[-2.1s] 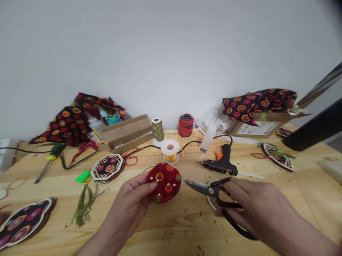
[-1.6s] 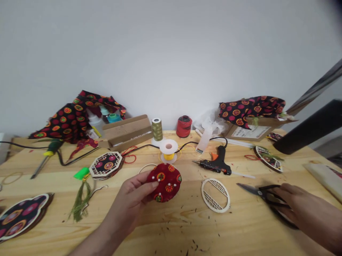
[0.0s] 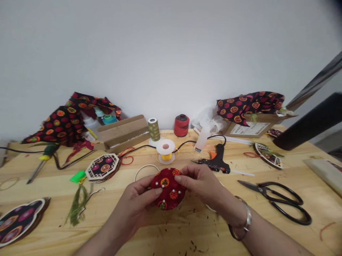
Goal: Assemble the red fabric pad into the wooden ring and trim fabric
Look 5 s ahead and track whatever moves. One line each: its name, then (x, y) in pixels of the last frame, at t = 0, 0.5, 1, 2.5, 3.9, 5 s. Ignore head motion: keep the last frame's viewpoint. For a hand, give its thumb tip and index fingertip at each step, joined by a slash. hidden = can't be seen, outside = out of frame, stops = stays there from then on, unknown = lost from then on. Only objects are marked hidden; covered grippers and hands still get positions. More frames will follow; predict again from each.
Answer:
round red patterned fabric pad: (168, 189) (168, 183) (168, 183) (180, 206) (169, 182) (166, 205)
left hand: (165, 187)/(168, 175) (174, 194)/(171, 174) (175, 196)/(171, 175) (176, 200)/(178, 193) (165, 182)/(166, 178) (165, 185)/(163, 186)
right hand: (174, 178)/(176, 182) (175, 174)/(179, 180) (175, 173)/(179, 180) (174, 180)/(179, 190) (183, 160)/(183, 179) (179, 166)/(175, 191)

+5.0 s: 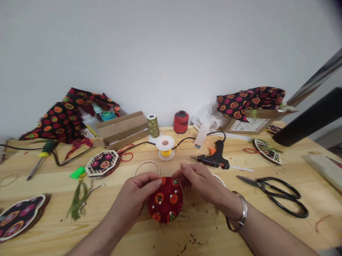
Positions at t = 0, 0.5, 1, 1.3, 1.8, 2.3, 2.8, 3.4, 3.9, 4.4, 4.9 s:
round red patterned fabric pad: (165, 200) (167, 193) (166, 207) (167, 208) (164, 194) (167, 200) (168, 201) (167, 203) (169, 206) (166, 201) (167, 203)
left hand: (165, 180)/(163, 182) (162, 177)/(161, 176) (170, 187)/(167, 191) (168, 188)/(165, 193) (160, 176)/(159, 177) (164, 181)/(166, 177) (166, 184)/(168, 183) (167, 185)/(167, 187) (169, 186)/(169, 187) (164, 179)/(164, 182) (166, 181)/(165, 184)
right hand: (178, 162)/(174, 187) (175, 173)/(181, 185) (172, 188)/(175, 198) (170, 189)/(175, 198) (172, 175)/(174, 186) (173, 181)/(174, 191) (172, 182)/(174, 191) (172, 181)/(179, 194) (170, 183)/(172, 191) (175, 171)/(179, 187) (174, 175)/(184, 191)

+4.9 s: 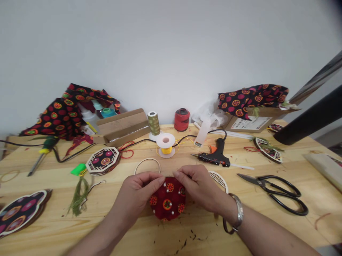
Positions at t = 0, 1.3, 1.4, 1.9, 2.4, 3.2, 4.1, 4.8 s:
round red patterned fabric pad: (168, 199) (172, 214) (173, 213) (174, 213) (177, 211) (176, 209) (178, 206) (175, 210)
left hand: (166, 178)/(166, 181) (174, 186)/(175, 186) (174, 186)/(174, 186) (167, 176)/(168, 171) (165, 215)/(167, 190) (173, 216)/(168, 185) (174, 215)/(169, 185) (170, 214)/(165, 186)
right hand: (175, 173)/(184, 188) (189, 209)/(191, 185) (189, 208)/(191, 186) (190, 207)/(191, 186) (195, 205)/(187, 193) (195, 208)/(182, 187) (193, 210)/(185, 187) (220, 198)/(218, 208)

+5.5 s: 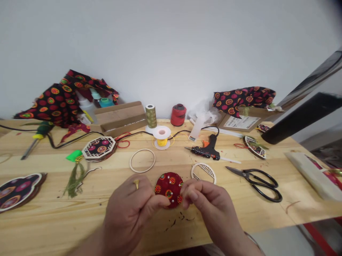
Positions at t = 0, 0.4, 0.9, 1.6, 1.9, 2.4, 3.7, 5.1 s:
thin plain wooden ring: (143, 161) (143, 161) (143, 161) (143, 161) (143, 161) (143, 161) (143, 159) (137, 148)
left hand: (161, 191)/(151, 209) (152, 157)/(160, 144) (168, 171)/(167, 165) (154, 162)/(159, 173) (178, 188)/(169, 170) (172, 189)/(180, 199) (148, 166)/(143, 168) (160, 185)/(166, 174)
right hand: (187, 188)/(187, 207) (201, 136)/(164, 155) (208, 147)/(148, 172) (200, 158)/(143, 181) (194, 161)/(141, 187) (186, 191)/(150, 186) (201, 220)/(205, 228) (181, 192)/(178, 175)

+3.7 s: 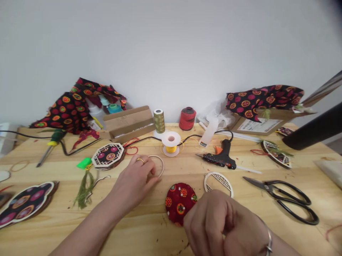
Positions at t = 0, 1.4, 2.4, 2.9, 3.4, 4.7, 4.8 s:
thin plain wooden ring: (152, 167) (147, 156) stops
left hand: (157, 174)/(152, 177) (171, 198)/(178, 186) (173, 196)/(168, 194) (168, 183)/(170, 186) (171, 187)/(174, 191) (170, 190)/(183, 168) (170, 190)/(182, 168)
right hand: outside (195, 207)/(190, 187) (193, 207)/(188, 187) stops

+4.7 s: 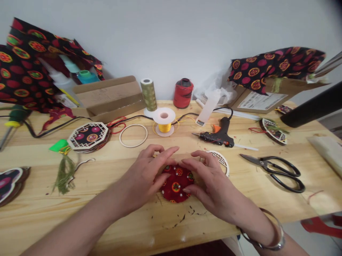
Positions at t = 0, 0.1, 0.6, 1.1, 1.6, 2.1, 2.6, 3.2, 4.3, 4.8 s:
left hand: (163, 170)/(177, 148) (164, 171)/(177, 148) (164, 170)/(177, 149) (164, 170)/(177, 149) (149, 159)/(159, 145) (157, 209)/(165, 200) (162, 199)/(171, 192) (164, 198)/(170, 189) (155, 203)/(164, 196) (150, 204)/(159, 204)
right hand: (189, 184)/(181, 165) (188, 185)/(181, 165) (191, 187)/(189, 165) (191, 184)/(189, 164) (212, 182)/(201, 170) (212, 201)/(198, 205) (209, 196)/(196, 203) (210, 201)/(194, 199) unknown

